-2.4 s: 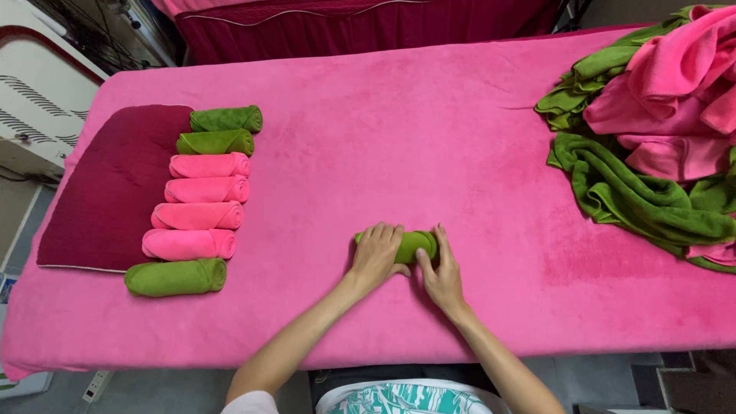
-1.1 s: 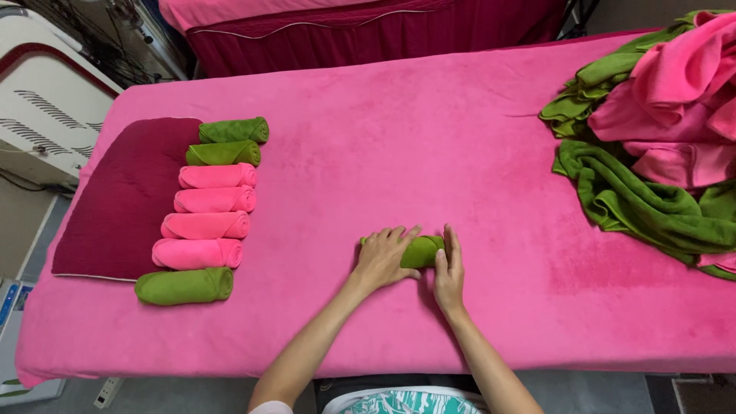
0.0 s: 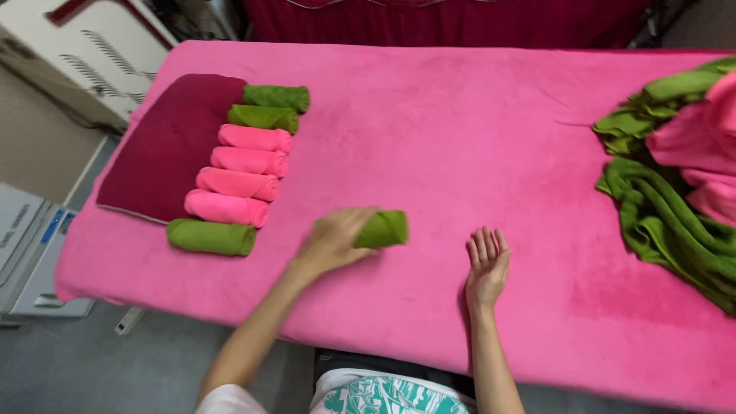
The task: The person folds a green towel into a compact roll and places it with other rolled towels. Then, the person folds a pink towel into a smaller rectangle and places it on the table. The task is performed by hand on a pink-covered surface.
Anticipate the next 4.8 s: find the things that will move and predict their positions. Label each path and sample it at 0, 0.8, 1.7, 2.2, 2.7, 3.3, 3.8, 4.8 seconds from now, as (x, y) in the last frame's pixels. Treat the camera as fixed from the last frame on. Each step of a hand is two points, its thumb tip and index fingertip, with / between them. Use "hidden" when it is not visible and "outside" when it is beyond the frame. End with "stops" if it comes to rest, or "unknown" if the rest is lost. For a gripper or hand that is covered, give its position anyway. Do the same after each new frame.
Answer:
rolled green towel: (366, 230) (289, 64) (286, 81) (279, 77) stops
bright pink towel: (722, 113) (722, 113) (722, 113) (722, 113) (722, 113) outside (661, 158) (472, 229)
left hand: (374, 254)/(379, 210) (302, 82)/(303, 52) (291, 87)/(304, 74) (312, 115)/(291, 85) (363, 235)/(358, 214) (363, 237)/(358, 217) (386, 241)/(391, 232) (403, 258)/(408, 231)
right hand: (511, 251)/(498, 229) (462, 251)/(465, 237) (452, 252)/(450, 244) (443, 253)/(444, 243) (639, 162)/(640, 138) (734, 134)/outside (549, 181)/(534, 171) (469, 237)/(468, 234)

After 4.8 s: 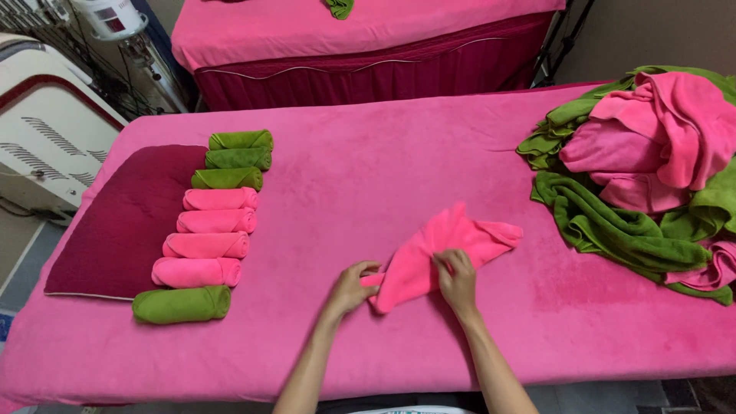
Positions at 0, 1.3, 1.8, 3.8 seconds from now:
bright pink towel: (437, 253) (419, 266) (410, 323) (394, 314)
left hand: (380, 292)/(380, 265) (339, 293)/(336, 291) (322, 257)/(326, 262) outside
right hand: (436, 260)/(435, 258) (428, 307)/(438, 301) (492, 269)/(502, 262) outside

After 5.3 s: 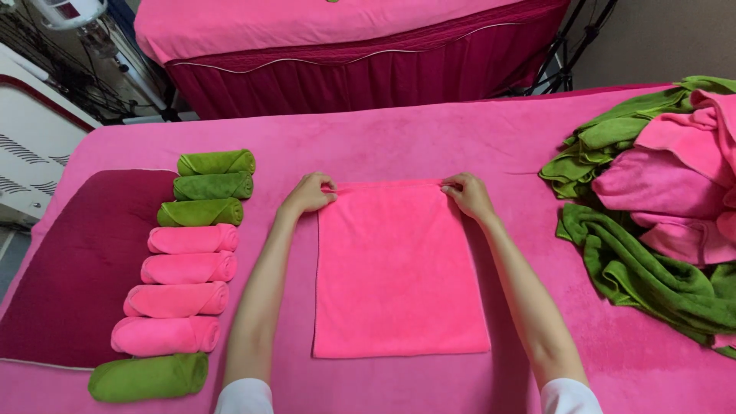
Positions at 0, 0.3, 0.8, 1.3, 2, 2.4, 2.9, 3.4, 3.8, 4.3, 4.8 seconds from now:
bright pink towel: (398, 270) (399, 265) (424, 309) outside (399, 333) (396, 297) (395, 297) (395, 295) (395, 298) stops
left hand: (335, 196)/(336, 191) (324, 190)/(326, 183) (253, 286)/(255, 282) outside (321, 235)/(322, 234) (325, 210)/(325, 210) (336, 212)/(337, 203) (380, 233)/(376, 220) (383, 234)/(377, 221) (382, 280)/(379, 267) (387, 326)/(383, 312)
right hand: (442, 187)/(441, 180) (464, 181)/(466, 171) (621, 238)/(652, 224) outside (462, 234)/(467, 225) (449, 205)/(452, 199) (437, 206)/(444, 189) (387, 233)/(384, 222) (388, 234)/(385, 220) (391, 281)/(388, 265) (396, 329)/(394, 309)

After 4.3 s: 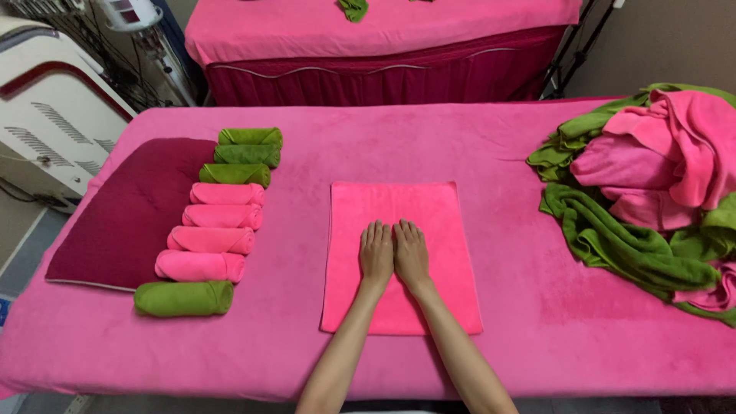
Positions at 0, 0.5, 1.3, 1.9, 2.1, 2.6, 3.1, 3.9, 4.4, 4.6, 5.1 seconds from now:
left hand: (389, 237)/(386, 226) (391, 273)/(388, 262) (362, 317)/(345, 293) (323, 328)/(331, 323) (334, 334)/(335, 324) (374, 336)/(368, 317) (386, 290)/(384, 278) (362, 253)/(355, 234) (365, 221)/(358, 204) (387, 212)/(387, 194) (357, 186)/(353, 174)
right hand: (397, 237)/(395, 224) (399, 276)/(398, 260) (441, 309)/(451, 288) (488, 334)/(475, 329) (488, 335)/(472, 327) (429, 330)/(428, 323) (421, 295)/(421, 280) (425, 252)/(428, 237) (420, 218)/(425, 204) (400, 209)/(400, 196) (430, 189)/(438, 177)

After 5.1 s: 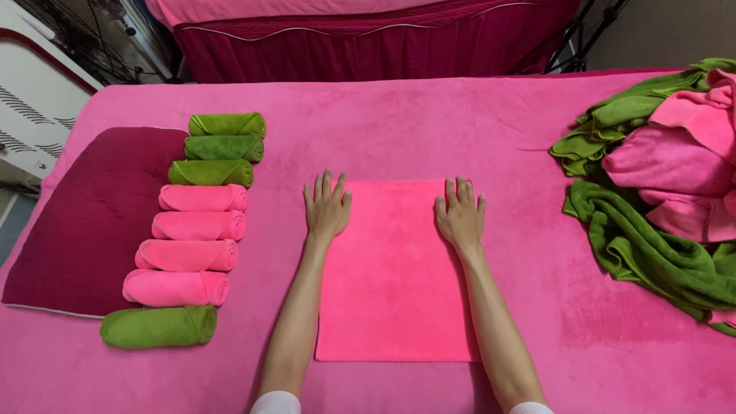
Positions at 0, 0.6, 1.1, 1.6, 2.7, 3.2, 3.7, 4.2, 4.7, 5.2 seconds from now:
left hand: (351, 193)/(346, 176) (341, 190)/(319, 178) (343, 190)/(326, 184) (345, 181)/(343, 181) (358, 185)/(357, 197) (362, 184)/(361, 197) (364, 184)/(364, 197) (366, 184)/(364, 200) (367, 186)/(367, 199) (366, 191)/(368, 197)
right hand: (438, 197)/(447, 180) (437, 198)/(450, 181) (437, 198)/(449, 183) (436, 199)/(446, 181) (391, 206)/(384, 206) (402, 193)/(397, 193) (331, 264)/(323, 267) (307, 287)/(304, 293) (348, 245)/(340, 249) (404, 195)/(395, 196)

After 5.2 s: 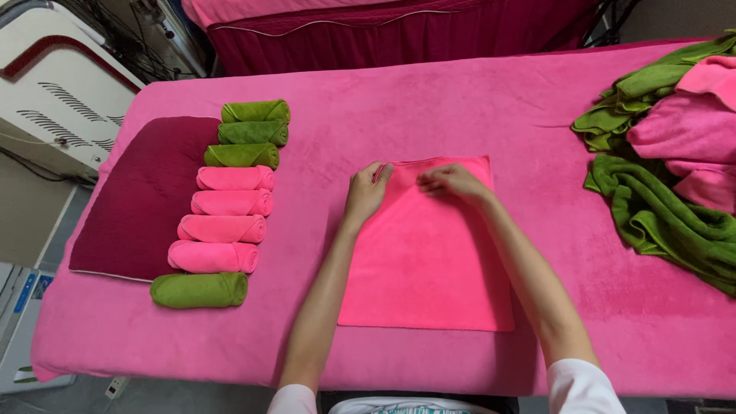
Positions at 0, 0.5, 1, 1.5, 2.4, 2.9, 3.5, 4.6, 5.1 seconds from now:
left hand: (390, 167)/(392, 174) (389, 164)/(389, 175) (392, 163)/(389, 176) (394, 164)/(393, 175) (439, 222)/(440, 211) (444, 241)/(445, 233) (454, 247)/(451, 237) (433, 243)/(435, 232) (407, 248)/(405, 228)
right hand: (428, 173)/(419, 174) (351, 283)/(341, 291) (351, 261)/(341, 269) (358, 239)/(350, 244) (453, 155)/(449, 147) (456, 158)/(453, 148) (452, 165)/(445, 151) (446, 169)/(443, 160) (445, 164)/(444, 155)

